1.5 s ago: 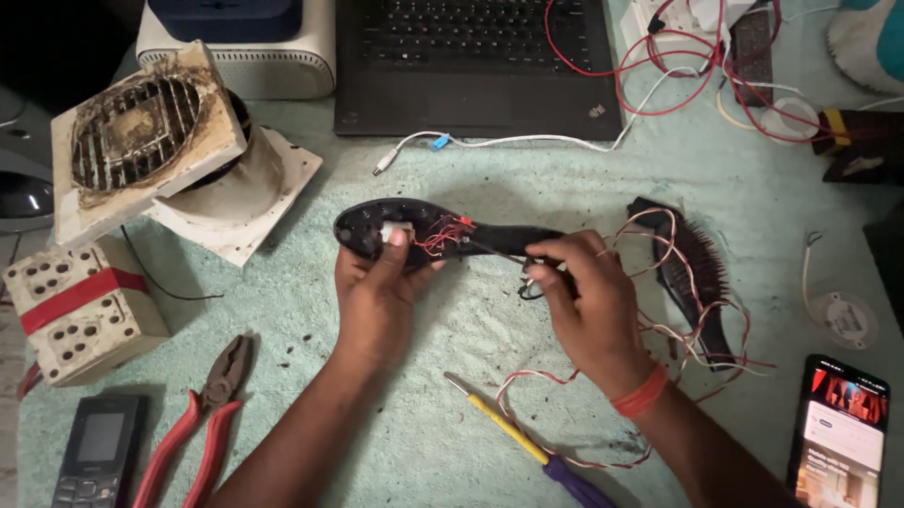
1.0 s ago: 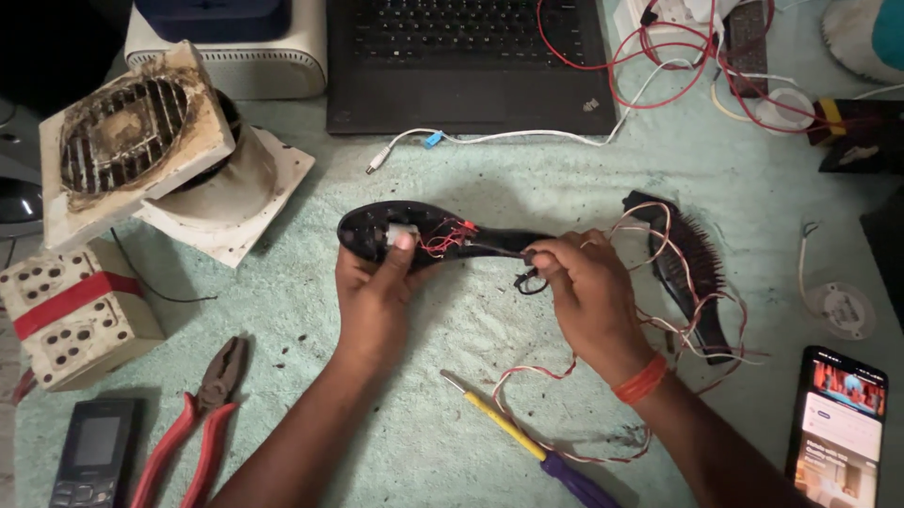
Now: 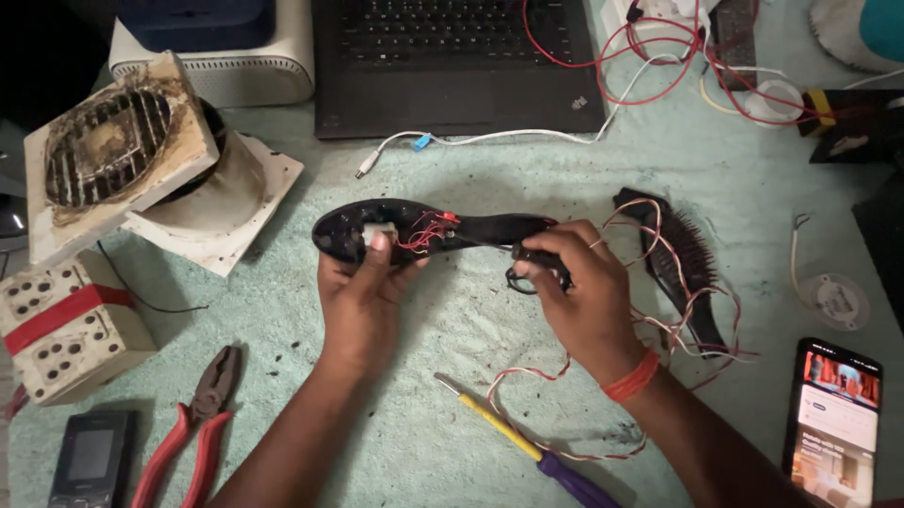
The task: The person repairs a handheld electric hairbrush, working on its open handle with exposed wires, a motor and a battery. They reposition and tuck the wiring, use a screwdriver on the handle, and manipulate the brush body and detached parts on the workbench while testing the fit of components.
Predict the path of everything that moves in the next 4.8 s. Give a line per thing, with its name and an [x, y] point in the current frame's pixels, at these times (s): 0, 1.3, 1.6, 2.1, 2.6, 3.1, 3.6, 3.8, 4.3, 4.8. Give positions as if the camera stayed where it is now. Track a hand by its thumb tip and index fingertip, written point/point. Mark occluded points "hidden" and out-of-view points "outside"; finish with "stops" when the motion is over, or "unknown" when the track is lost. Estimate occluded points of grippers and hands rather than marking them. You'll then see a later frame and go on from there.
black hairbrush body with exposed motor and wires: [421, 230] [421, 230] [411, 228] [401, 224] [390, 223] [390, 223] [392, 222] [391, 220] [394, 223] [379, 221]
small black-handled screwdriver: [523, 253] [518, 260] [518, 263] [565, 219] [537, 259] [526, 256] [527, 251] [525, 254] [529, 252] [520, 259]
left hand: [380, 235]/[380, 223] [376, 234]/[380, 220] [362, 231]/[365, 218] [363, 236]/[354, 220] [373, 234]/[344, 219] [375, 234]/[344, 218] [378, 232]/[344, 214] [376, 232]/[344, 215] [378, 236]/[344, 217] [361, 231]/[330, 210]
right hand: [518, 265]/[531, 246] [518, 262]/[514, 232] [524, 264]/[509, 244] [568, 227]/[572, 206] [533, 265]/[530, 248] [523, 264]/[519, 247] [525, 260]/[519, 243] [522, 259]/[516, 241] [522, 258]/[518, 243] [516, 266]/[513, 247]

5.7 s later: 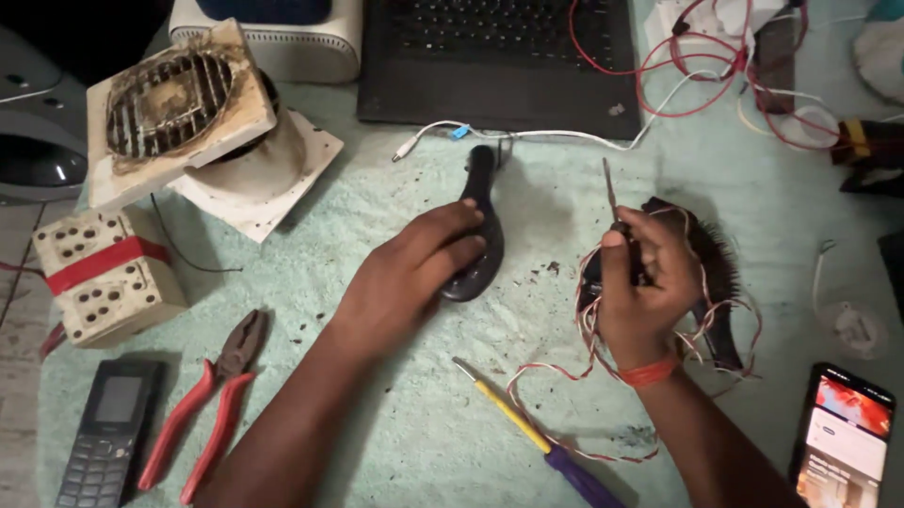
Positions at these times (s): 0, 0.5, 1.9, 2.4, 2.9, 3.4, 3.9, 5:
black hairbrush body with exposed motor and wires: [477, 229] [468, 243] [443, 229] [442, 230] [446, 232] [455, 234] stops
small black-handled screwdriver: [620, 227] [582, 256] [525, 276] [527, 287] [530, 274] [545, 273] [541, 280] [536, 288]
left hand: [443, 270]/[479, 236] [431, 218]/[432, 204] [415, 207]/[433, 208] [407, 207]/[426, 210] [414, 211]/[432, 211] [427, 219]/[444, 218] stops
right hand: [615, 235]/[629, 213] [595, 243]/[593, 222] [531, 283]/[531, 267] [525, 291]/[528, 273] [532, 278]/[525, 257] [537, 272]/[540, 252] [521, 283]/[529, 264] [535, 277]/[521, 280]

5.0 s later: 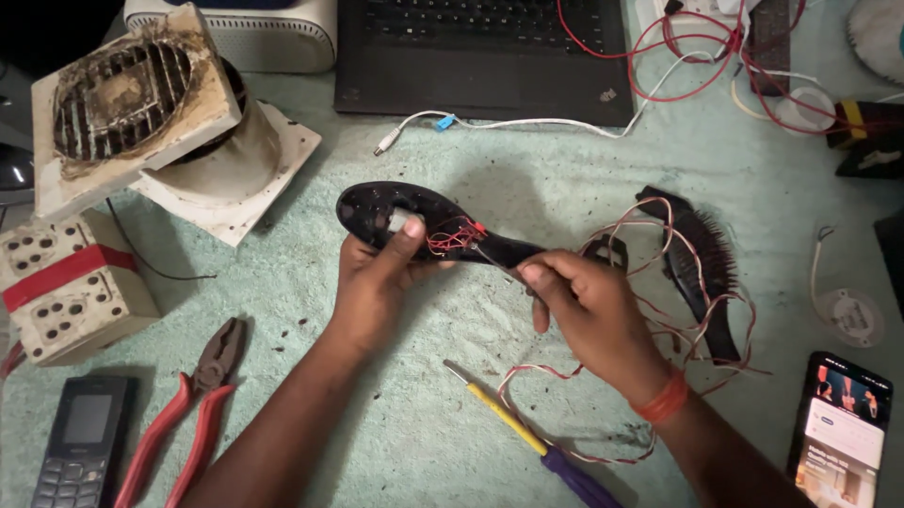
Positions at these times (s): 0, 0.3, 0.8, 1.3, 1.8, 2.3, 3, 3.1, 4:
black hairbrush body with exposed motor and wires: [448, 231] [436, 231] [440, 247] stops
right hand: [530, 275]/[515, 278] [517, 288]/[532, 263] [509, 301]/[511, 276] [511, 305]/[512, 290] [510, 291]/[512, 280] [514, 287]/[515, 277] [514, 291]/[515, 281] [514, 288]/[515, 279] [512, 286]/[514, 273]

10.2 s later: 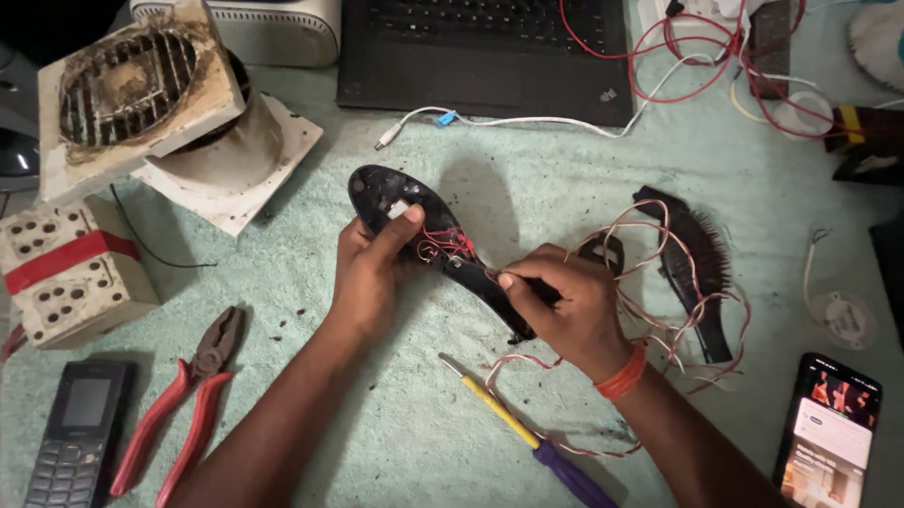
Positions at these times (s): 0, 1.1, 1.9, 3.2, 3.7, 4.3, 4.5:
black hairbrush body with exposed motor and wires: [439, 244] [440, 245] [440, 249] [405, 222] [499, 278] [420, 204] [459, 232]
small black-handled screwdriver: [517, 281] [515, 285] [516, 287] [617, 221] [563, 219] [712, 197] [627, 230]
left hand: [414, 213]/[427, 212] [413, 216]/[424, 213] [414, 217]/[423, 215] [387, 225]/[382, 226] [482, 304]/[513, 297] [405, 231]/[403, 183] [398, 207]/[421, 200]
right hand: [506, 278]/[509, 272] [504, 281]/[507, 276] [505, 283]/[508, 278] [614, 226]/[604, 227] [589, 248]/[595, 217] [706, 226]/[734, 171] [634, 253]/[636, 218]

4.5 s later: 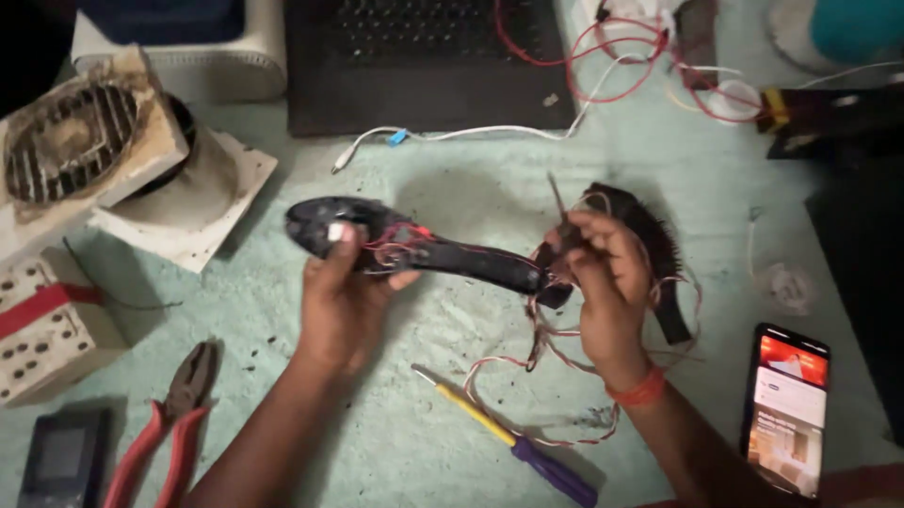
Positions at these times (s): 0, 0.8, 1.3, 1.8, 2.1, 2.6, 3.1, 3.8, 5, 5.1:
black hairbrush body with exposed motor and wires: [407, 248] [418, 274] [418, 274] [417, 272] [416, 271] [427, 271] stops
small black-handled screwdriver: [566, 229] [542, 296] [541, 296] [540, 296] [540, 295] [540, 294] [540, 302] stops
left hand: [342, 231]/[367, 220] [367, 251]/[391, 246] [376, 265]/[394, 253] [377, 276]/[393, 258] [382, 273]/[395, 260] [392, 261]/[408, 256] [385, 263]/[404, 253] [347, 246]/[403, 244] [357, 246]/[410, 251] [358, 245]/[409, 246]
right hand: [574, 250]/[574, 217] [522, 305]/[526, 285] [520, 304]/[523, 286] [522, 304]/[523, 285] [523, 304]/[525, 285] [524, 303]/[524, 285] [521, 309]/[524, 291] stops

